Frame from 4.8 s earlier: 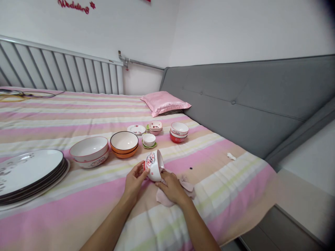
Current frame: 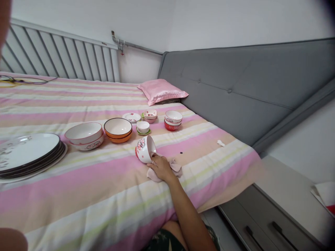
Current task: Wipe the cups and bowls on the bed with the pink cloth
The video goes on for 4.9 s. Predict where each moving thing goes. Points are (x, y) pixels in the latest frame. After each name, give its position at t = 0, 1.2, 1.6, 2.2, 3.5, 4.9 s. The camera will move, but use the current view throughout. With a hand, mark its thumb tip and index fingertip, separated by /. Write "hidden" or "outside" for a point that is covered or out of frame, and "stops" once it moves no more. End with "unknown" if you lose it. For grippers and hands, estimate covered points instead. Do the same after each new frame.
white patterned bowl with red foot: (146, 150) (146, 150) (145, 150) (145, 150) (136, 151) (150, 159)
pink cloth: (164, 171) (164, 171) (164, 171) (164, 171) (165, 160) (162, 174)
right hand: (148, 164)/(146, 160) (148, 164)/(146, 159) (148, 164)/(146, 160) (148, 164)/(146, 160) (166, 147)/(165, 141) (162, 147)/(156, 143)

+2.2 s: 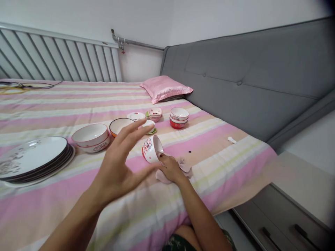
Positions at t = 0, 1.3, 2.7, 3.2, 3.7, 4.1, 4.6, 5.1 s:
white patterned bowl with red foot: (152, 150) (143, 152) (158, 160) (150, 163) (158, 157) (165, 155) (151, 161) (154, 158)
pink cloth: (174, 172) (173, 160) (170, 175) (173, 163) (169, 171) (173, 171) (173, 164) (167, 174)
right hand: (156, 165)/(153, 161) (175, 147)/(172, 140) (170, 146)/(163, 143) (151, 159)/(147, 147) (168, 148)/(165, 139) (179, 145)/(175, 138) (156, 155)/(151, 147) (163, 150)/(159, 142)

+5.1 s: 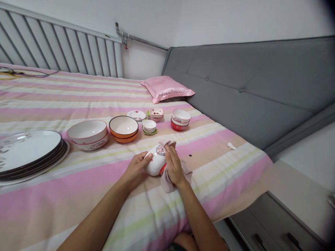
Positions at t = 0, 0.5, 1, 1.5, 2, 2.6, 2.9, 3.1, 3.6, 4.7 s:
pink cloth: (170, 178) (169, 178) (179, 168) (170, 178) (172, 176) (178, 165) (179, 165) (175, 172) (169, 177) (177, 165)
left hand: (154, 154)/(155, 160) (151, 152)/(156, 154) (150, 153)/(153, 157) (156, 160)/(157, 160) (159, 173)/(162, 169) (153, 161)/(153, 160) (154, 160)/(154, 159) (155, 160)/(157, 156) (154, 159)/(156, 159) (155, 162)/(156, 162)
right hand: (167, 152)/(162, 143) (173, 149)/(167, 143) (153, 164)/(149, 151) (174, 149)/(169, 141) (180, 148)/(173, 141) (153, 163)/(147, 151) (154, 162)/(147, 152) (163, 156)/(156, 145) (174, 149)/(166, 142) (152, 162)/(144, 152)

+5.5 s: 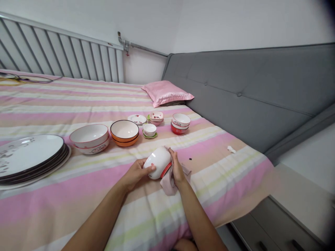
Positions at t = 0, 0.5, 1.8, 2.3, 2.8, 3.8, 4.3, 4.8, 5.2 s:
white patterned bowl with red foot: (158, 163) (159, 164) (150, 166) (156, 160) (148, 168) (154, 168) (149, 172) (149, 173) (151, 171)
pink cloth: (169, 182) (170, 182) (170, 169) (167, 179) (167, 184) (168, 181) (169, 173) (166, 169) (166, 178)
left hand: (157, 168)/(161, 164) (153, 181)/(157, 176) (152, 164)/(154, 164) (155, 177)/(156, 168) (149, 173)/(155, 165) (151, 174)/(158, 163) (151, 177)/(155, 173) (153, 176)/(156, 169) (155, 175)/(159, 166)
right hand: (176, 151)/(167, 146) (177, 152)/(167, 146) (153, 161)/(145, 149) (169, 152)/(165, 143) (159, 157)/(155, 148) (168, 153)/(161, 154) (155, 162)/(148, 152) (150, 165)/(142, 160) (160, 156)/(153, 151)

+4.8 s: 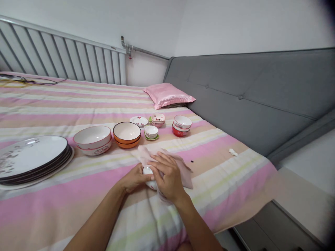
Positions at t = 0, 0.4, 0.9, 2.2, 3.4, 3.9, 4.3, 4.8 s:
white patterned bowl with red foot: (152, 175) (154, 173) (157, 171) hidden (155, 172) (154, 174) (157, 170) (159, 168)
pink cloth: (169, 171) (168, 181) (170, 183) (163, 164) (169, 186) (174, 174) (169, 185) (171, 185)
right hand: (153, 167)/(145, 162) (163, 158)/(156, 153) (170, 155)/(164, 159) (146, 174)/(137, 172) (164, 159)/(158, 151) (152, 169)/(145, 162) (169, 155)/(161, 150) (174, 155)/(168, 151)

